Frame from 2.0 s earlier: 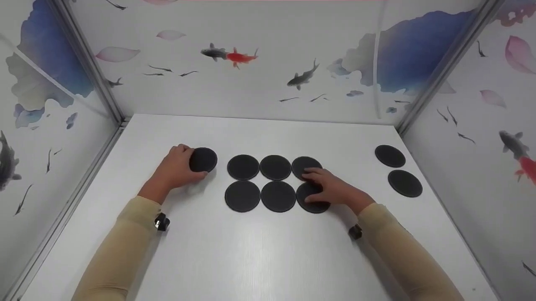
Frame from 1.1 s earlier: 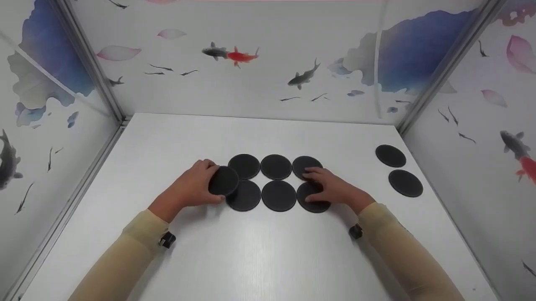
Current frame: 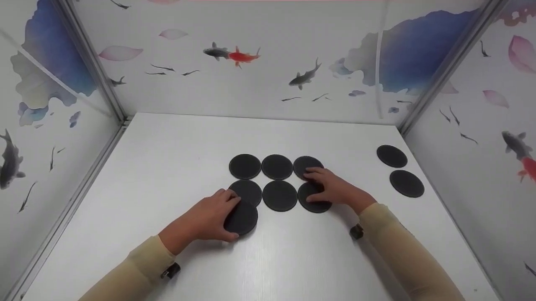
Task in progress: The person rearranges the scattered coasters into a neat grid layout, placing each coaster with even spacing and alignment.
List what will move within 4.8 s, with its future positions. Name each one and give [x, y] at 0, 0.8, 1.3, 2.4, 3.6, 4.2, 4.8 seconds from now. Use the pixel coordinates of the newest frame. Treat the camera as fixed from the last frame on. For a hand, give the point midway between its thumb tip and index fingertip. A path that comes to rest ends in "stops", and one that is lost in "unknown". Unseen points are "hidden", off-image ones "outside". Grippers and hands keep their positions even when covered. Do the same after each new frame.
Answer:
black round coaster: [240, 217] [244, 229] stops
left hand: [244, 216] [249, 228] [249, 229] [250, 230] [250, 179] stops

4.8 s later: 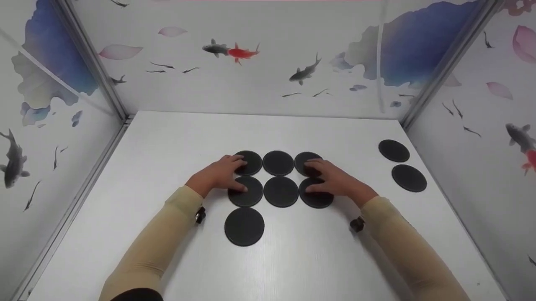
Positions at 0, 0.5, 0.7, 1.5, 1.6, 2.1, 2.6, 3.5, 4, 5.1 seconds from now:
black round coaster: [409, 178] [409, 178] [409, 178] [407, 177] [407, 177] [407, 176] [405, 176] [368, 170] [342, 173] [305, 192]
right hand: [309, 177] [344, 167] [371, 163] [407, 178] [407, 178] [408, 178] [406, 178] [371, 173] [345, 175] [307, 196]

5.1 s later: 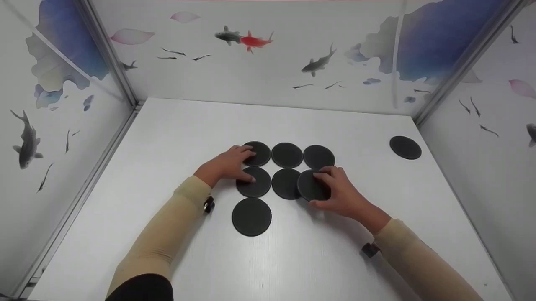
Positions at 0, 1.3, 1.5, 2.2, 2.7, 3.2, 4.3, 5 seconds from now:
black round coaster: [314, 186] [292, 209] [291, 212] [290, 217] stops
right hand: [315, 190] [294, 212] [293, 215] [292, 219] [292, 221] [292, 221] [335, 166] [401, 144]

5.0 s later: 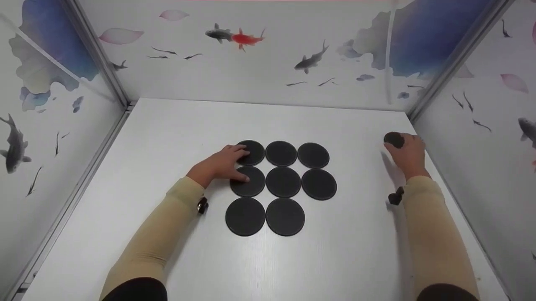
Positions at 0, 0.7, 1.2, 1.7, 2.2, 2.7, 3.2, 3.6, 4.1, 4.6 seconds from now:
black round coaster: [398, 142] [398, 142] [398, 142] [398, 142] [396, 143] [385, 139] [364, 145] [346, 155] [330, 174] [325, 188]
right hand: [395, 141] [402, 143] [400, 143] [398, 144] [398, 145] [388, 141] [367, 148] [350, 160] [334, 178] [330, 192]

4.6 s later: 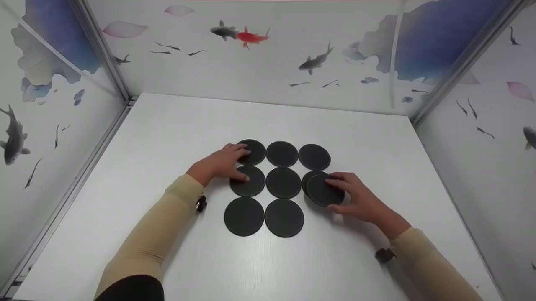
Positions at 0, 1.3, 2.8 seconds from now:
black round coaster: [326, 191] [322, 214] [324, 221]
right hand: [330, 195] [329, 218] [330, 226]

